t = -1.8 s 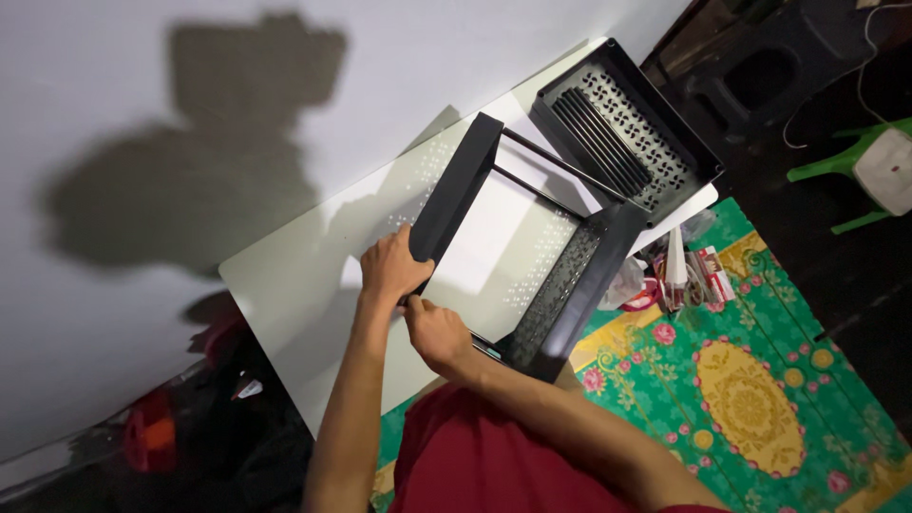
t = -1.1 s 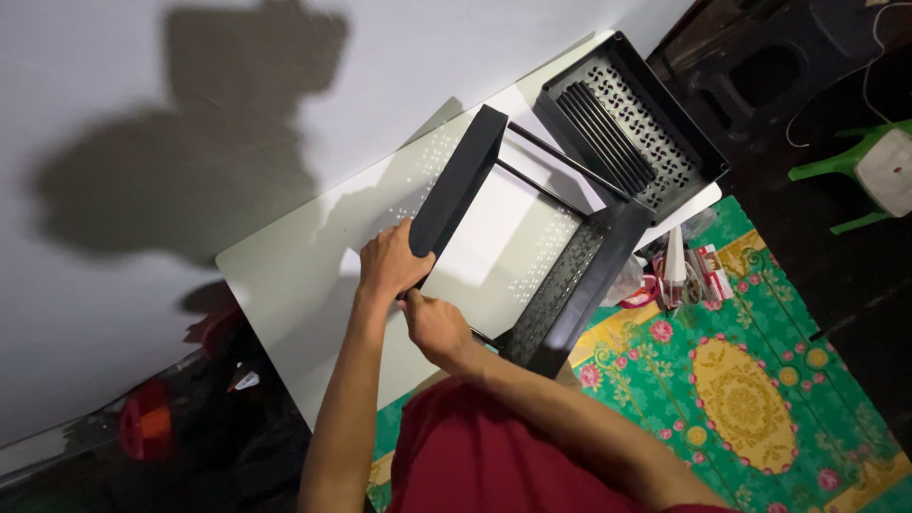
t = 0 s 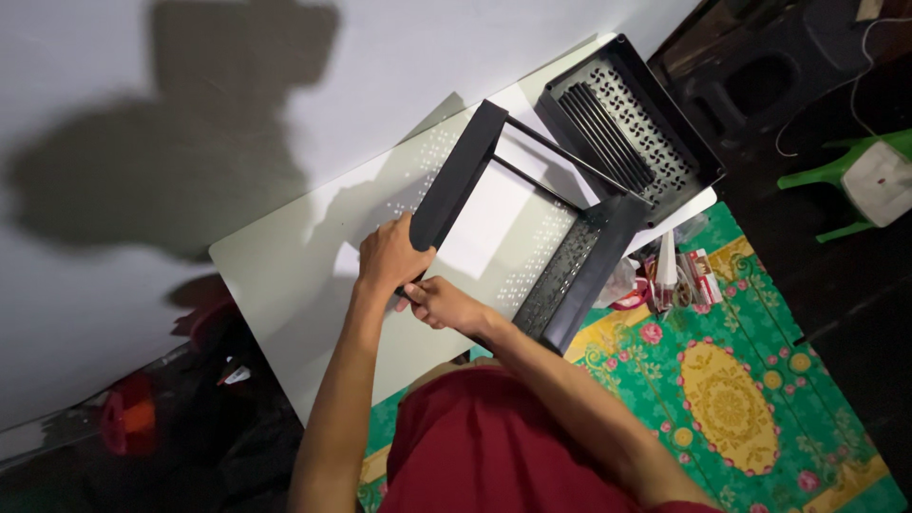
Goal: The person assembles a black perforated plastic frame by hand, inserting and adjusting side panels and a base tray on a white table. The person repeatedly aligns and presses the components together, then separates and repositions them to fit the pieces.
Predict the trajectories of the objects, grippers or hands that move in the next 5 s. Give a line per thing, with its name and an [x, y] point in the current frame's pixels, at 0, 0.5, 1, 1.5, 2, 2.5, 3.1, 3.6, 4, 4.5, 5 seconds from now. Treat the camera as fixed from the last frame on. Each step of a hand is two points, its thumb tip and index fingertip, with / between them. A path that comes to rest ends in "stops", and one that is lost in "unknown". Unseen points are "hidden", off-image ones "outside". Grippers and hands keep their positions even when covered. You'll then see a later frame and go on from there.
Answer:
black perforated plastic tray: [455, 188] [454, 182] [443, 184] [438, 181] [432, 240] [426, 282] [442, 245] [438, 254] [454, 263] [449, 256] [456, 275]
black perforated tray with three rods: [581, 276] [585, 269] [577, 267] [574, 261] [621, 243] [622, 276] [619, 260] [618, 259] [630, 279] [637, 261] [636, 282]
black connecting rod: [453, 322] [457, 321] [470, 325] [480, 324] [547, 286] [544, 203] [552, 174] [548, 184] [567, 201] [555, 185] [570, 208]
left hand: [428, 245]/[411, 222] [427, 245]/[409, 222] [425, 247]/[403, 223] [427, 245]/[402, 229] [426, 301]/[408, 247] [448, 311]/[395, 253] [473, 323]/[460, 303] [488, 366]/[461, 318] [488, 337]/[475, 333] [488, 322]/[480, 321] [496, 376]/[488, 355]
right hand: [407, 283]/[404, 306] [402, 289]/[406, 307] [401, 293]/[407, 295] [406, 305]/[419, 303] [450, 295]/[466, 286] [457, 239]/[464, 224] [467, 337]/[464, 333] [480, 360]/[480, 340] [485, 369]/[498, 369] [492, 361]/[500, 338] [492, 383]/[496, 394]

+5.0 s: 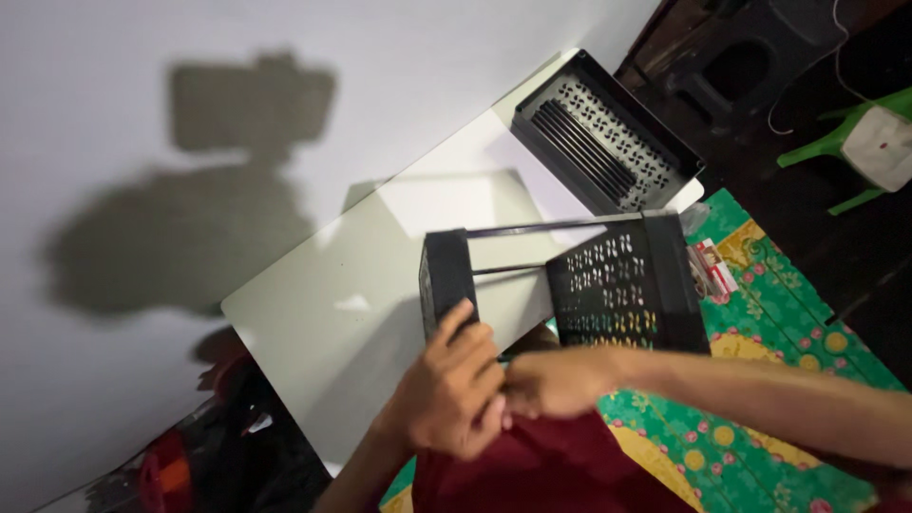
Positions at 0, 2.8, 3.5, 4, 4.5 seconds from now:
black perforated plastic tray: [449, 306] [391, 415] [431, 388] [441, 372] [416, 341]
black perforated tray with three rods: [627, 289] [623, 288] [610, 260] [510, 290] [509, 268]
black connecting rod: [551, 225] hidden hidden [635, 445] [570, 394]
left hand: [501, 402]/[491, 382] [455, 459]/[453, 472] [498, 475]/[502, 472] [521, 503]/[509, 483] [487, 453]/[465, 444]

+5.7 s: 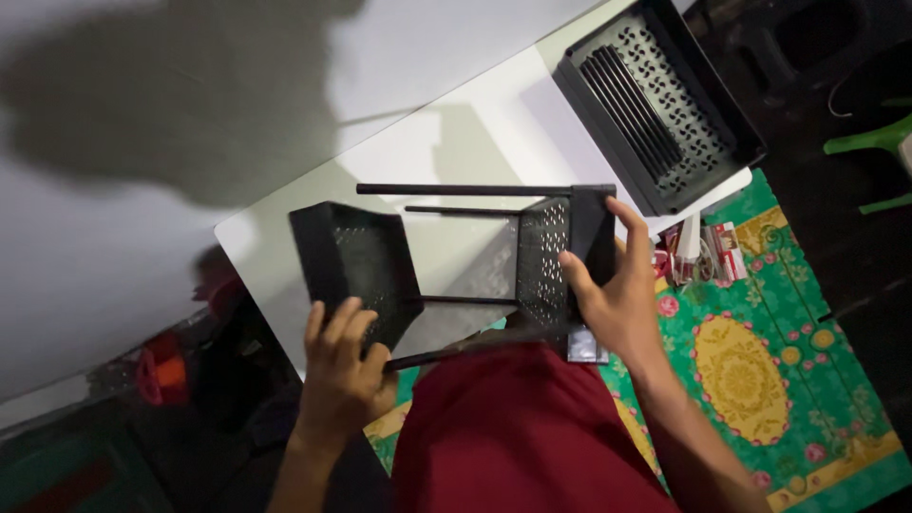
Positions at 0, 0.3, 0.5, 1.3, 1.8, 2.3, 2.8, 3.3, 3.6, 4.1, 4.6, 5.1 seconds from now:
black perforated plastic tray: [359, 282] [325, 294] [323, 307] [349, 305] [377, 308] [367, 269] [433, 237] [436, 222] [431, 226] [429, 228] [416, 219] [415, 219]
black perforated tray with three rods: [564, 271] [578, 262] [591, 258] [543, 197] [515, 181] stops
black connecting rod: [463, 351] [396, 352] [341, 374] [323, 397] [373, 413] [444, 389] [466, 347] [455, 339] [465, 350] [473, 346] [491, 337] [464, 339]
left hand: [382, 359]/[375, 356] [322, 353]/[262, 318] [299, 367]/[237, 340] [319, 387]/[287, 354] [372, 384]/[326, 376] [376, 353]/[366, 334] [412, 317]/[408, 252] [425, 243]/[409, 215] [426, 247]/[409, 223] [421, 245]/[402, 226] [417, 244]/[397, 232] [408, 245]/[387, 230]
right hand: [562, 256]/[610, 201] [582, 235]/[631, 184] [620, 230]/[675, 185] [614, 238]/[636, 232] [542, 269]/[553, 262] [442, 380]/[431, 373] [465, 335]/[458, 376] [451, 358]/[468, 352] [485, 355]/[474, 370] [489, 371]/[494, 356] [530, 361]/[538, 358] [467, 353]/[473, 344]

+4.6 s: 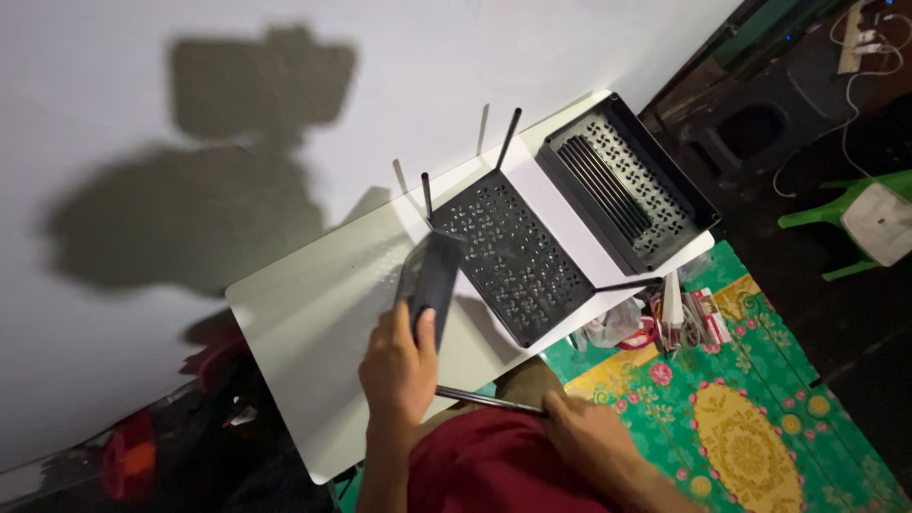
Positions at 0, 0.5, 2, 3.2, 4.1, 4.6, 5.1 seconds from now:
black perforated plastic tray: [426, 292] [425, 292] [404, 296] [425, 304] [437, 318] stops
black connecting rod: [499, 403] [474, 407] [460, 405] [491, 399] [510, 403] stops
left hand: [429, 315]/[409, 305] [421, 316]/[399, 304] [431, 334]/[397, 299] [447, 339]/[412, 314] [470, 346]/[435, 326] stops
right hand: [539, 424]/[547, 421] [479, 420]/[483, 412] [460, 408]/[463, 410] [491, 410]/[492, 407] [520, 406]/[529, 412] [506, 407]/[521, 411] [499, 405]/[498, 409]

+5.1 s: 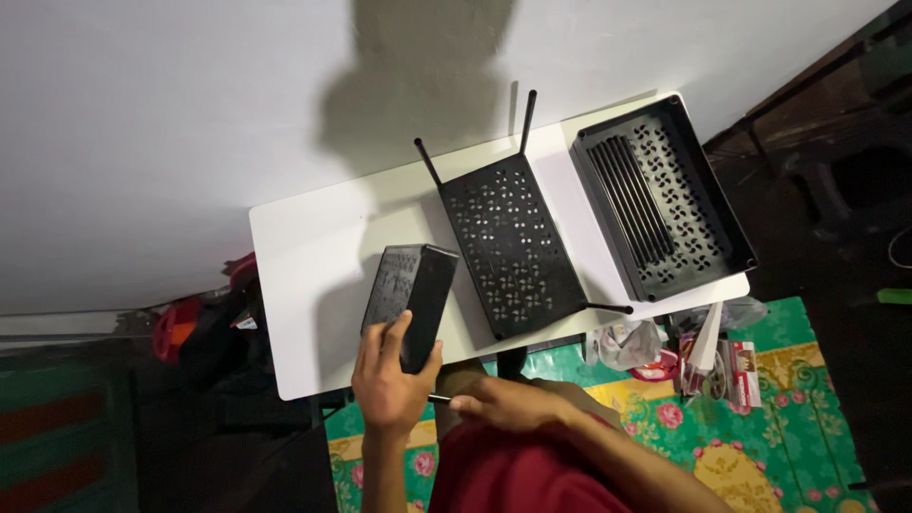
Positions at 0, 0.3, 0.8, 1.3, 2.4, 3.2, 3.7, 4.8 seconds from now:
black perforated plastic tray: [410, 305] [410, 303] [409, 302] [409, 303] [408, 300] [401, 294] stops
black connecting rod: [463, 403] [466, 402] [463, 397] [462, 400] [454, 398] [426, 393] [410, 387] [410, 386]
left hand: [436, 343]/[405, 314] [435, 341]/[405, 311] [434, 340]/[402, 309] [435, 340]/[405, 309] [432, 337]/[399, 305] [417, 337]/[394, 294] [412, 333]/[395, 289] [408, 335]/[398, 292]
right hand: [454, 402]/[458, 404] [456, 409]/[461, 400] [459, 413]/[451, 391] [455, 415]/[450, 401] [448, 407]/[444, 393] [406, 386]/[401, 410] [400, 377]/[406, 383] [391, 379]/[391, 385]

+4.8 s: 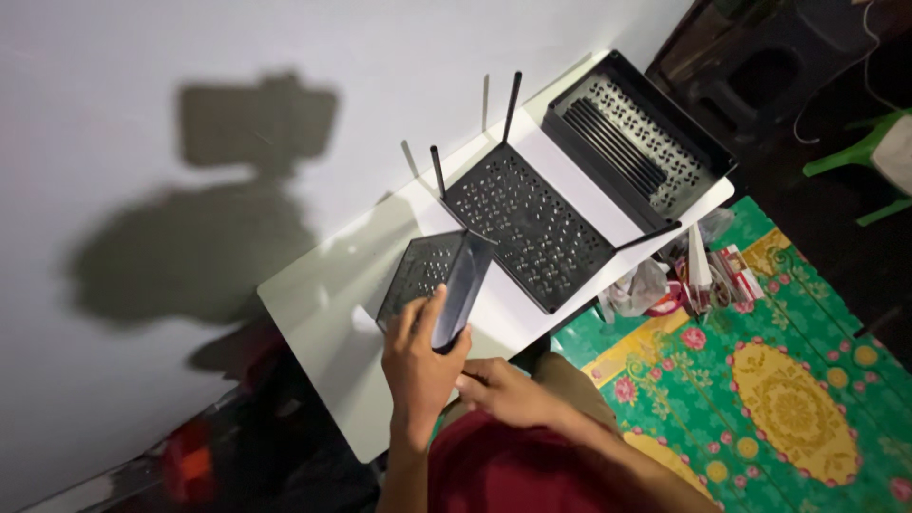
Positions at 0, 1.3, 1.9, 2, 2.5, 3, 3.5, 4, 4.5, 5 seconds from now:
black perforated plastic tray: [436, 288] [476, 262] [471, 256] [467, 257] [468, 279] [478, 284] [482, 283] [487, 271] [496, 277] [503, 275]
black connecting rod: [477, 383] [519, 367] [530, 360] [533, 357] [539, 370] [554, 368] [556, 365] [563, 352] [569, 362] [561, 370]
left hand: [464, 326]/[440, 286] [496, 303]/[471, 259] [497, 293]/[466, 252] [495, 293]/[461, 253] [495, 309]/[453, 279] [512, 310]/[472, 282] [519, 307]/[477, 280] [520, 300]/[475, 272] [531, 306]/[493, 274] [537, 307]/[498, 269]
right hand: [458, 383]/[458, 392] [512, 372]/[514, 375] [533, 375]/[534, 368] [536, 371]/[543, 360] [537, 361]/[549, 378] [545, 369]/[563, 387] [546, 368]/[561, 383] [558, 344]/[557, 360] [560, 361]/[562, 388] [558, 369]/[549, 374]

